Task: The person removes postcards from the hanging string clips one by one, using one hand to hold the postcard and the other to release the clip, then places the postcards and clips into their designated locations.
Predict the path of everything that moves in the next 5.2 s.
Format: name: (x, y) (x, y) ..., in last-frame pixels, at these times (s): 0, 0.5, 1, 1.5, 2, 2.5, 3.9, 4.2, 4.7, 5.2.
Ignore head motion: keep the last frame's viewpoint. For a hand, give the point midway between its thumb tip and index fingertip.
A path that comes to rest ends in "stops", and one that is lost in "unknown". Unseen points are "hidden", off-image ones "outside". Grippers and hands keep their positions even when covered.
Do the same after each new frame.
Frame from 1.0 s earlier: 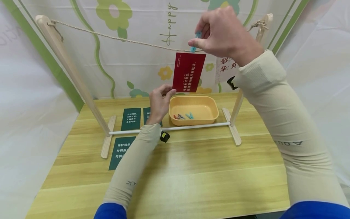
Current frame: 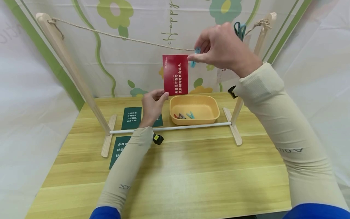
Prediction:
red postcard: (176, 75) (172, 76) (166, 79) (163, 81) (158, 85) (155, 89) (152, 109) (150, 112) (147, 119) (145, 128)
small light blue clip: (195, 58) (195, 67) (194, 78) (194, 87) (196, 94) (196, 98) (197, 106) stops
left hand: (168, 92) (165, 94) (163, 97) (160, 99) (156, 102) (152, 106) (147, 125) (143, 129) (140, 134) (136, 144)
right hand: (193, 54) (193, 65) (192, 76) (192, 86) (194, 92) (195, 97) (195, 104) (195, 104) (194, 106) (193, 107)

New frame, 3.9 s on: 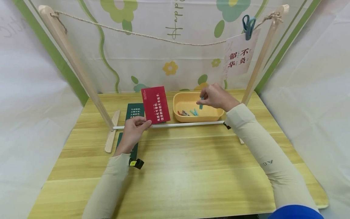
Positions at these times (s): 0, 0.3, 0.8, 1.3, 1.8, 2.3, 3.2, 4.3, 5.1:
red postcard: (155, 105) (153, 108) (149, 116) (147, 126) (147, 134) (149, 143) (148, 144) (154, 146) (154, 146)
left hand: (150, 121) (146, 125) (143, 131) (139, 140) (139, 148) (140, 156) (139, 158) (140, 150) (147, 140)

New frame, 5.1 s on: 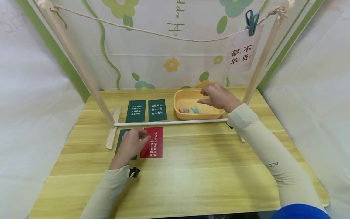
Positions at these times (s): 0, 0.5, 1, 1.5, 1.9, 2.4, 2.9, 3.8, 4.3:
left hand: (148, 137) (152, 133) (157, 129) (165, 124) (170, 119) (175, 113) (182, 107) (197, 95) (203, 90)
right hand: (200, 99) (202, 99) (203, 99) (206, 96) (208, 94) (211, 92) (219, 85) (232, 74) (240, 62)

